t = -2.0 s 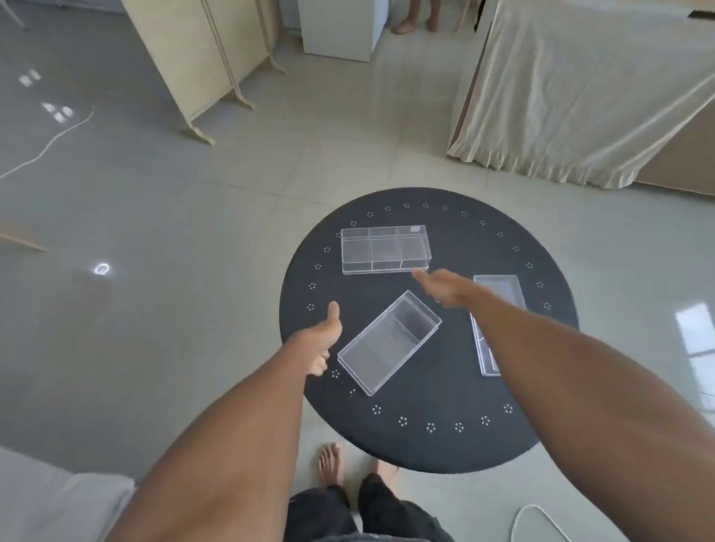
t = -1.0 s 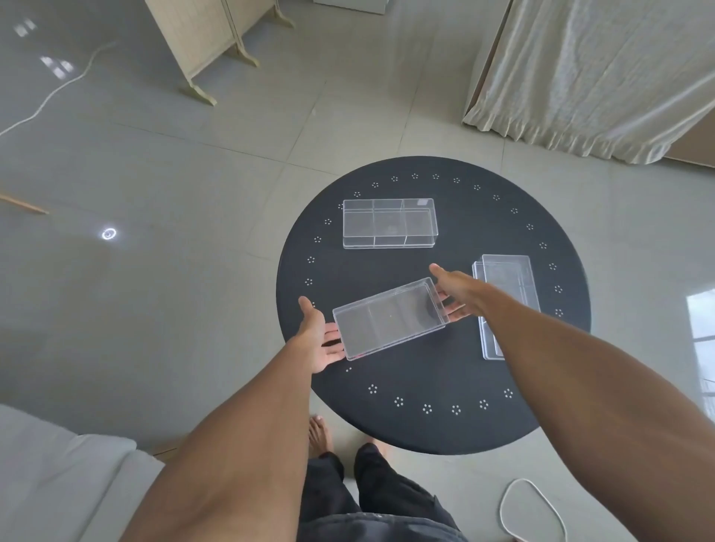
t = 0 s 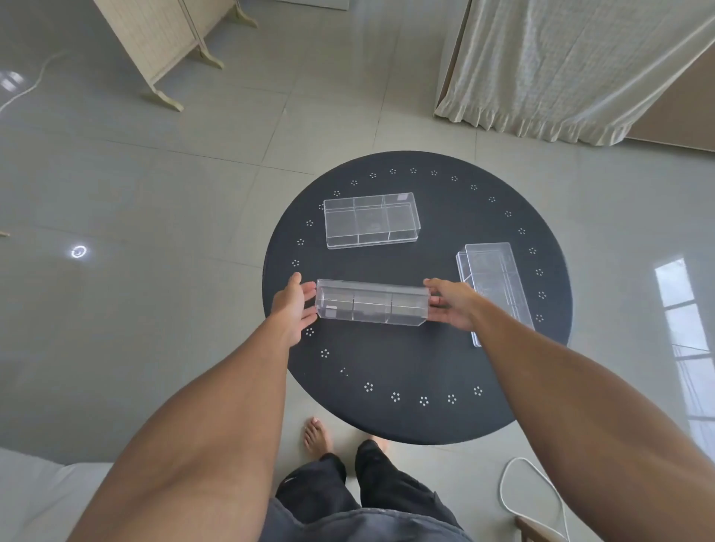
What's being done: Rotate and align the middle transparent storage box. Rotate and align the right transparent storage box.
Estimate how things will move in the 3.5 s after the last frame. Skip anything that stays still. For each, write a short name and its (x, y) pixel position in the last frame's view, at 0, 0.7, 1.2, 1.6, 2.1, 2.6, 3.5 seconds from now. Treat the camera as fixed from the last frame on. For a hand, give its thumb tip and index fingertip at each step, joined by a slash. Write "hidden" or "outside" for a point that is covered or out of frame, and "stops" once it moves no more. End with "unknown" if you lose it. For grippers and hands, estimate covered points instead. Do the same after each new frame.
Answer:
left hand: (298, 275)/(318, 288) (303, 269)/(313, 289) (297, 276)/(314, 293) (297, 267)/(312, 289) (332, 223)/(342, 246) (437, 215)/(433, 244) (501, 198)/(480, 239)
right hand: (423, 286)/(422, 295) (418, 298)/(415, 298) (425, 293)/(416, 302) (423, 292)/(414, 300) (467, 297)/(454, 307) (547, 342)/(522, 351) (557, 352)/(512, 343)

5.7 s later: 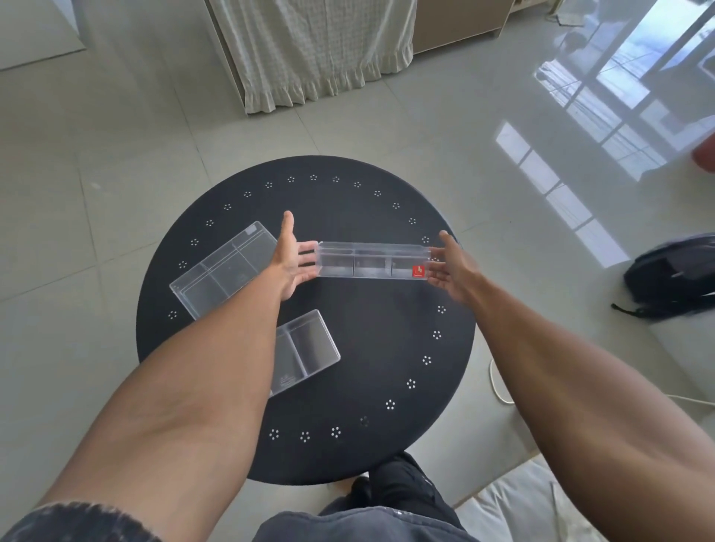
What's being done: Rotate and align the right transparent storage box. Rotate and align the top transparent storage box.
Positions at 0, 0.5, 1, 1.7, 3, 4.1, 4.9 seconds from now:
clear plastic storage box: (373, 260) (370, 268) (371, 266) (359, 276) stops
left hand: (293, 213)/(321, 249) (293, 227)/(314, 261) (295, 227)/(322, 262) (195, 239)/(239, 270) (107, 284)/(173, 294) (126, 298)/(173, 317) (116, 298)/(174, 306)
right hand: (440, 235)/(423, 257) (431, 237)/(416, 262) (432, 237)/(411, 261) (352, 199)/(344, 220) (252, 203)/(259, 239) (261, 222)/(279, 245) (243, 214)/(256, 246)

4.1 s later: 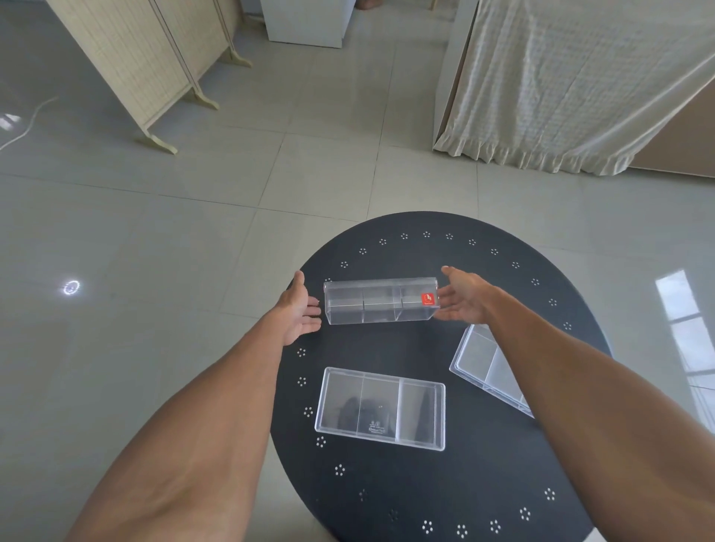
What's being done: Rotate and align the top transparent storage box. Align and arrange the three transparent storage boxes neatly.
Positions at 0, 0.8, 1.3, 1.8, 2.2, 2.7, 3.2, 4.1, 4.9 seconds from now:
clear plastic storage box: (500, 371) (500, 371) (500, 371) (500, 371) (500, 371) (500, 371) (500, 371) (500, 371) (492, 358)
clear plastic storage box: (381, 301) (382, 300) (380, 309) (375, 301) (363, 277) (362, 268) stops
left hand: (304, 273)/(320, 305) (299, 270)/(327, 298) (304, 274)/(327, 304) (306, 282)/(325, 300) (302, 256)/(317, 272) (303, 244)/(317, 262) (294, 254)/(303, 277) (398, 302)/(400, 329) (449, 305)/(445, 335)
right hand: (440, 272)/(438, 298) (433, 259)/(422, 289) (436, 271)/(429, 297) (437, 278)/(422, 298) (423, 261)/(405, 276) (421, 259)/(401, 266) (428, 264)/(421, 279) (566, 347)/(552, 364) (580, 363)/(552, 378)

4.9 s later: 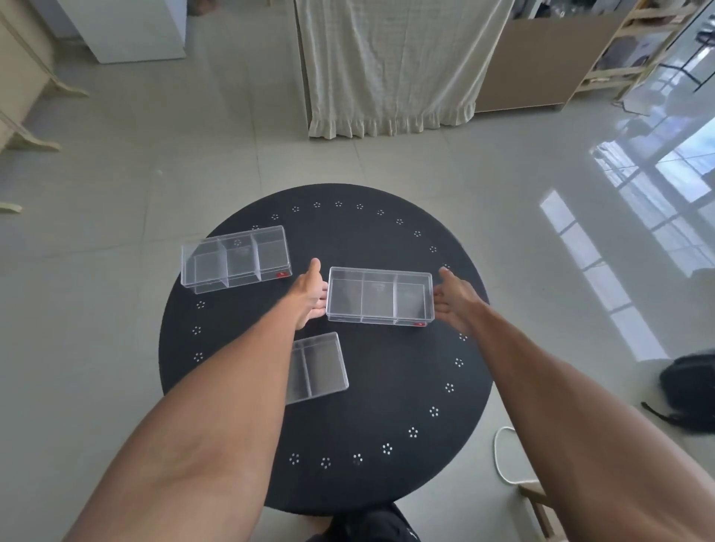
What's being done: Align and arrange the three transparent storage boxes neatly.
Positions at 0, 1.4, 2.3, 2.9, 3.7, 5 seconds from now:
clear plastic storage box: (302, 370) (302, 370) (302, 370) (302, 370) (266, 381) (245, 357)
clear plastic storage box: (380, 297) (247, 306) (243, 302) stops
left hand: (317, 261)/(329, 290) (166, 296)/(189, 309) (157, 287)/(183, 305) (159, 328)/(184, 356) (173, 365)/(205, 379) (152, 340)/(183, 358)
right hand: (439, 272)/(425, 294) (297, 279)/(284, 291) (288, 272)/(285, 287) (325, 299)/(331, 319) (324, 351)/(319, 366) (290, 328)/(296, 341)

